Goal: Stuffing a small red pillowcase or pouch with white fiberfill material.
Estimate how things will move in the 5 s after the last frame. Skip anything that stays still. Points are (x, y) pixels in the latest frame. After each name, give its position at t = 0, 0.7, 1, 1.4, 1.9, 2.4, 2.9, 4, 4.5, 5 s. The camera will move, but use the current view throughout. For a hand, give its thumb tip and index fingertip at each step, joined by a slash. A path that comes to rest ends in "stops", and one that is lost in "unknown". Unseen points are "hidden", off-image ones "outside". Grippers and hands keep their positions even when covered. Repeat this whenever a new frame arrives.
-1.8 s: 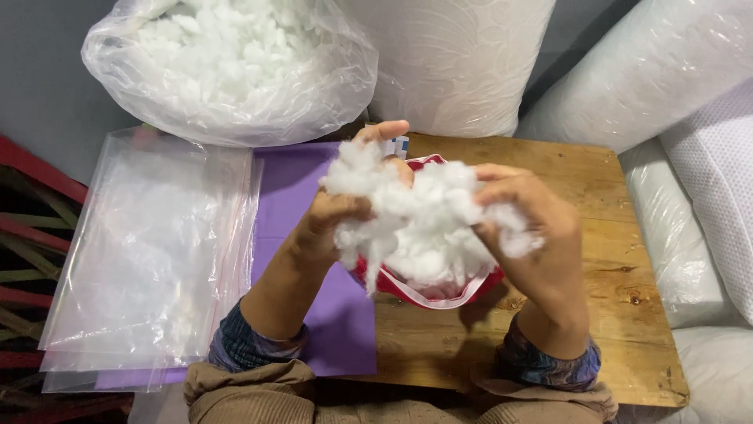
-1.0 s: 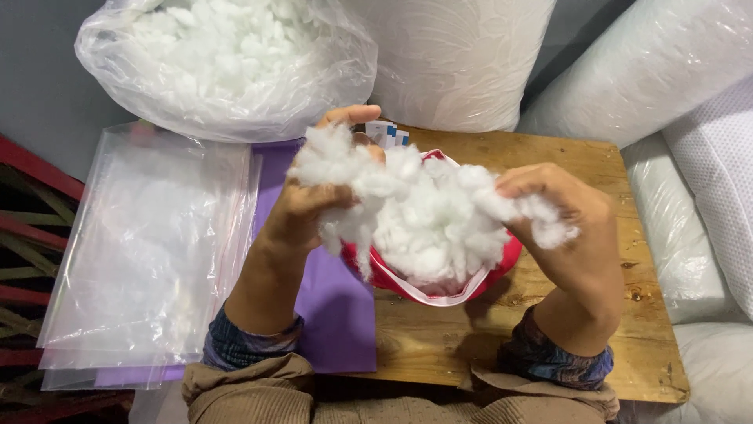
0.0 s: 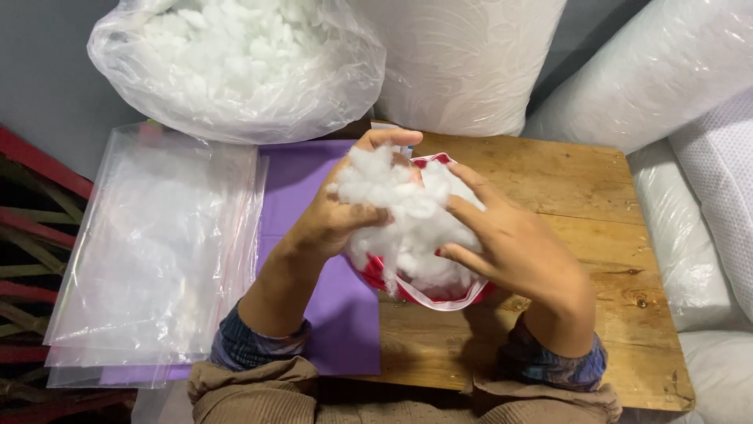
white fiberfill clump: (386, 192) (396, 200) (387, 190) (397, 205) (390, 189) (406, 197) (402, 199) (413, 194) (384, 179) (405, 196)
left hand: (393, 218)/(415, 138) (394, 221)/(423, 160) (392, 210)/(416, 152) (397, 228)/(426, 171) (400, 207)/(418, 148) (425, 229)/(441, 165) (417, 224)/(435, 162) (442, 214)/(446, 164) (417, 199)/(411, 186) (431, 216)/(432, 184)
right hand: (441, 248)/(447, 214) (502, 215)/(514, 206) (614, 215)/(640, 216) (480, 223)/(477, 217) (501, 210)/(513, 203) (447, 223)/(443, 211) (556, 215)/(574, 208) (443, 201)/(453, 203) (546, 201)/(536, 184) (455, 223)/(450, 211)

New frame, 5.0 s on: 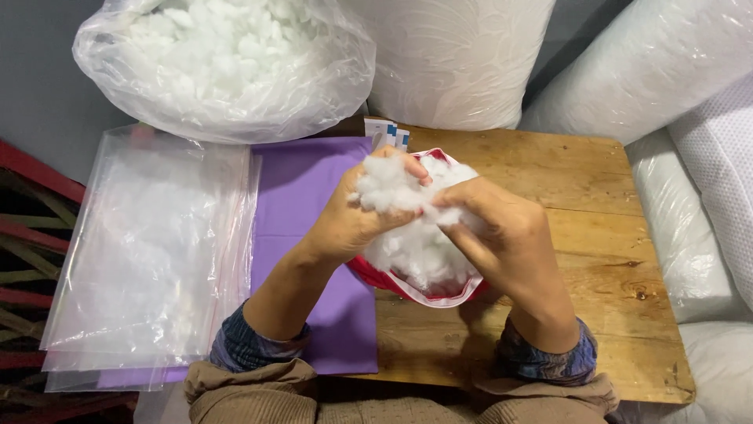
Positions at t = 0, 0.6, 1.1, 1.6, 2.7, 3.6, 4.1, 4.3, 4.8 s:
white fiberfill clump: (394, 192) (385, 194) (387, 193) (415, 210) (441, 210) (389, 204) (404, 213) (383, 208) (417, 213)
left hand: (419, 212)/(421, 180) (401, 225)/(415, 158) (401, 227)/(420, 166) (437, 243)/(442, 175) (413, 233)/(439, 183) (422, 210)/(414, 202) (420, 218)/(422, 205) (406, 212)/(413, 191) (398, 232)/(417, 207)
right hand: (445, 219)/(440, 206) (480, 241)/(479, 233) (498, 231)/(515, 225) (469, 245)/(437, 224) (517, 216)/(521, 208) (585, 199)/(584, 192) (444, 232)/(439, 222) (462, 219)/(463, 207) (425, 238)/(423, 199)

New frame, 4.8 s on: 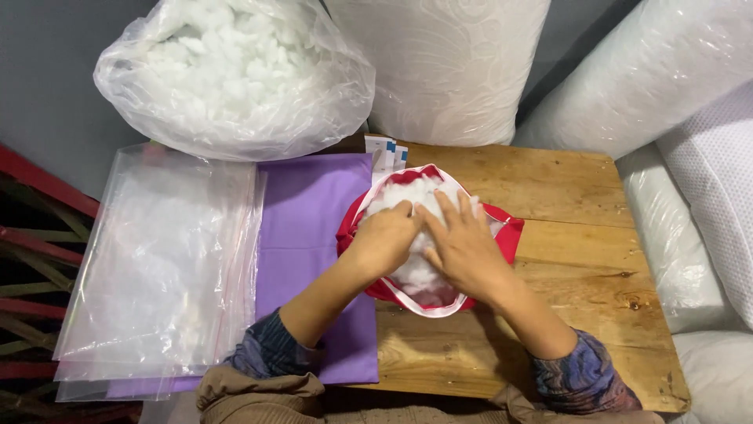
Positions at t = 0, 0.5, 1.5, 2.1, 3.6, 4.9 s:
white fiberfill clump: (418, 224) (413, 230) (375, 216) (359, 191) (408, 199) (387, 200)
left hand: (399, 242)/(417, 219) (381, 243)/(390, 233) (354, 219)/(362, 203) (385, 194)/(388, 175) (439, 227)/(431, 171) (429, 213)/(425, 196)
right hand: (426, 248)/(423, 211) (420, 243)/(428, 211) (398, 243)/(403, 219) (429, 244)/(422, 203) (448, 213)/(438, 196) (473, 213)/(486, 215)

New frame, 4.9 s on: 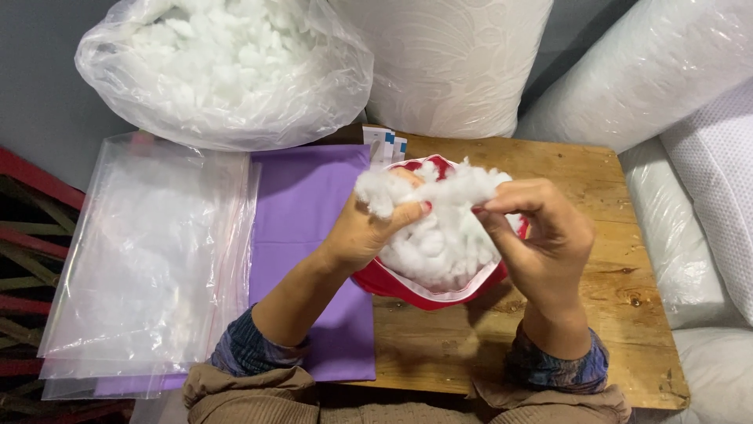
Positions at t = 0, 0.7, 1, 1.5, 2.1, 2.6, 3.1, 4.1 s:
white fiberfill clump: (386, 192) (393, 201) (375, 190) (367, 189) (376, 196) (372, 189) (397, 206) (424, 217)
left hand: (429, 207)/(425, 188) (426, 215)/(424, 198) (423, 198)/(421, 188) (417, 185)/(416, 177) (420, 199)/(417, 189) (419, 192)/(414, 183) (428, 208)/(433, 189) (421, 220)/(431, 206)
right hand: (476, 207)/(490, 209) (464, 212)/(463, 213) (545, 218)/(543, 211) (460, 225)/(468, 221) (442, 226)/(449, 224) (485, 233)/(503, 205) (482, 214)/(489, 209) (490, 244)/(494, 214)

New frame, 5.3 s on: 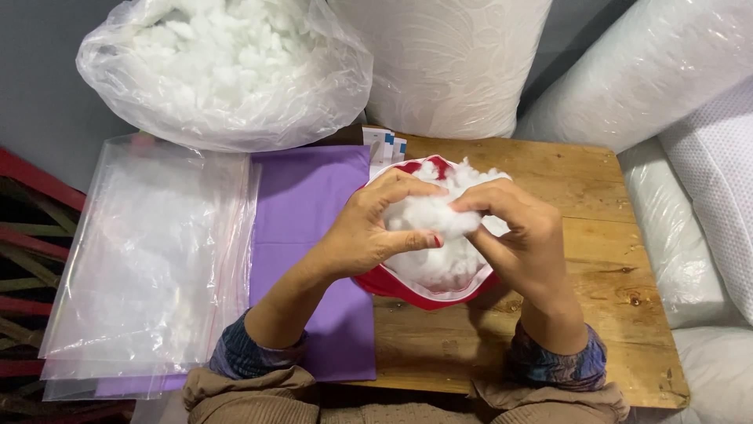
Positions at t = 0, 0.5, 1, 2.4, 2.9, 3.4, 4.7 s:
white fiberfill clump: (429, 216) (390, 190) (434, 213) (424, 207) (444, 195) (398, 198) (437, 213)
left hand: (436, 239)/(439, 193) (399, 192)/(406, 182) (411, 225)/(425, 176) (423, 215)/(429, 196) (398, 204)/(401, 200) (414, 200)/(412, 197) (414, 220)/(416, 212)
right hand: (457, 216)/(458, 208) (520, 219)/(522, 212) (474, 211)/(465, 187) (451, 211)/(452, 202) (583, 196)/(611, 201) (602, 231)/(636, 235) (477, 223)/(483, 199)

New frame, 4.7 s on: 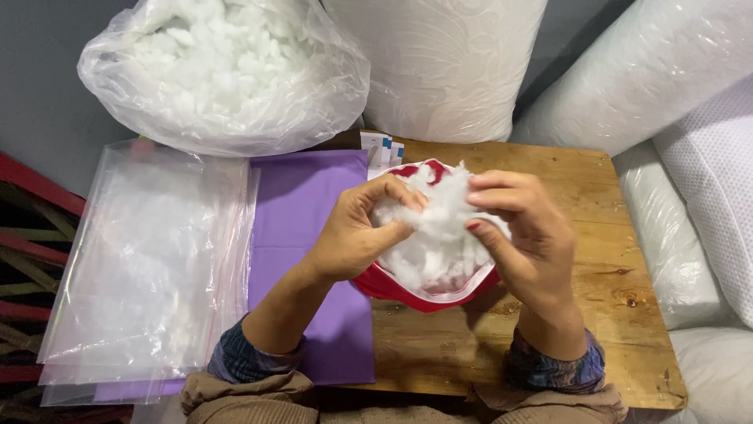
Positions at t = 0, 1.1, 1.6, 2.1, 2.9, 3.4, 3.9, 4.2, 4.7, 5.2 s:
white fiberfill clump: (435, 214) (421, 219) (388, 184) (428, 214) (432, 225) (398, 187) (427, 219) (429, 223) (430, 221) (397, 194)
red pouch with white trim: (427, 269) (427, 269) (427, 269) (427, 269) (427, 269) (427, 269) (427, 248) (429, 257) (438, 277) (423, 262)
left hand: (412, 221)/(415, 213) (423, 218)/(418, 209) (399, 185)/(396, 182) (429, 221)/(434, 206) (432, 235)/(432, 231) (402, 194)/(400, 189) (412, 227)/(413, 216) (420, 223)/(422, 200) (409, 196)/(409, 170) (410, 179)/(414, 144)
right hand: (475, 224)/(480, 201) (443, 233)/(438, 211) (560, 209)/(574, 207) (438, 215)/(437, 197) (452, 222)/(443, 217) (544, 187)/(544, 184) (429, 247)/(432, 219) (429, 241)/(434, 209) (460, 175)/(456, 153) (423, 218)/(433, 192)

